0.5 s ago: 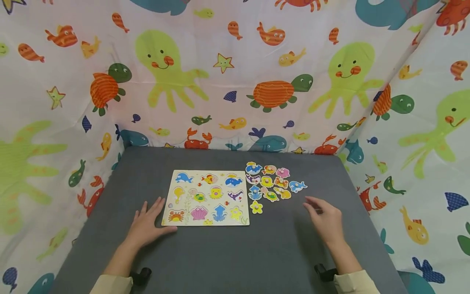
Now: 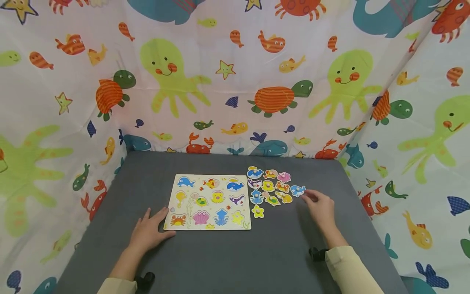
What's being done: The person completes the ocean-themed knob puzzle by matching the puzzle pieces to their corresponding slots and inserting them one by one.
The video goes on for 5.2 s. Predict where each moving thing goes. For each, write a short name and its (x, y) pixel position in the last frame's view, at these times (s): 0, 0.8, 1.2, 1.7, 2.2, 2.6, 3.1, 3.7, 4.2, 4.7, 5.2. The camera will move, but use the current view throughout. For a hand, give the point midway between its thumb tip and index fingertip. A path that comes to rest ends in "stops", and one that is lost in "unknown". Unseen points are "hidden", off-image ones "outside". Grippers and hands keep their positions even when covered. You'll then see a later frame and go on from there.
light blue dolphin puzzle piece: (297, 190) (296, 191) (295, 191) (297, 189) (288, 186) (273, 184) (258, 179) (245, 178) (235, 177) (223, 177) (215, 177)
right hand: (303, 193) (299, 189) (297, 187) (299, 185) (289, 184) (276, 182) (261, 179) (247, 177) (238, 176) (226, 176) (219, 177)

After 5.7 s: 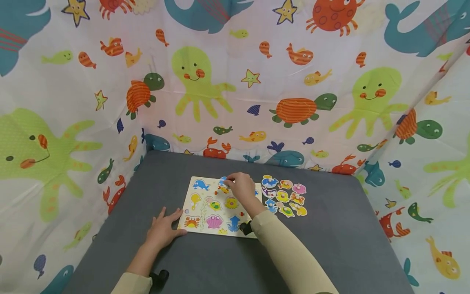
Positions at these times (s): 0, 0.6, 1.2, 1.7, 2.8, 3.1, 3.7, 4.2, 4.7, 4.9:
light blue dolphin puzzle piece: (224, 180) (213, 181) (203, 182) (199, 183) (197, 184) (197, 184) (198, 183) stops
right hand: (227, 180) (216, 180) (206, 181) (203, 181) (201, 183) (201, 183) (203, 183) (211, 176) (222, 172) (226, 172)

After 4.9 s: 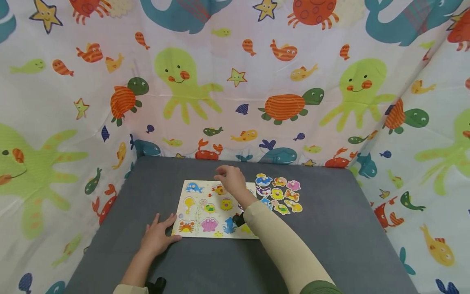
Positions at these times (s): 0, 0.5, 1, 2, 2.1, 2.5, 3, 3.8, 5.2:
yellow and red fish puzzle piece: (280, 182) (280, 182) (280, 182) (280, 182) (280, 182) (277, 181) (277, 181) (274, 176) (246, 178)
right hand: (218, 173) (231, 172) (247, 172) (280, 176) (281, 177) (281, 180) (280, 180) (278, 174) (249, 176)

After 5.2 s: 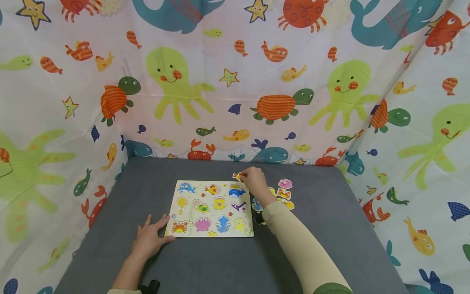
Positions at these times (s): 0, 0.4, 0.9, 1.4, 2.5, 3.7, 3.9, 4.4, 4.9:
yellow and red fish puzzle piece: (239, 176) (232, 178) (220, 180) (213, 185) (210, 189) stops
right hand: (242, 175) (235, 177) (223, 179) (217, 183) (212, 188) (228, 179) (234, 177) (249, 172) (257, 173)

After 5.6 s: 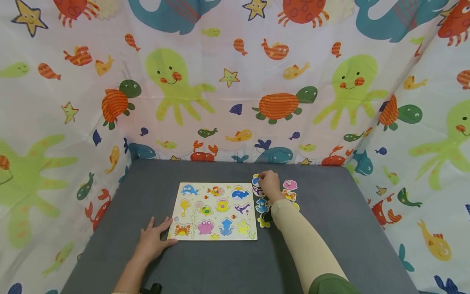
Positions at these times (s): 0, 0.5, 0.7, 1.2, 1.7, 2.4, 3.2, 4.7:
dark blue whale puzzle piece with yellow spout: (257, 180) (257, 178) (257, 178) (249, 184) (242, 191) stops
right hand: (260, 178) (261, 175) (260, 175) (252, 180) (245, 186) (240, 190) (239, 188) (255, 183)

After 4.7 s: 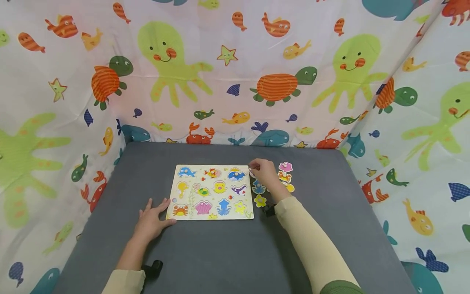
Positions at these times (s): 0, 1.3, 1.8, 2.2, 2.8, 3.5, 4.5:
yellow seahorse puzzle piece: (289, 188) (282, 185) (284, 186) (283, 186) (271, 183) (249, 184) (216, 185)
right hand: (252, 167) (287, 184) (289, 184) (288, 183) (274, 180) (249, 183) (216, 183)

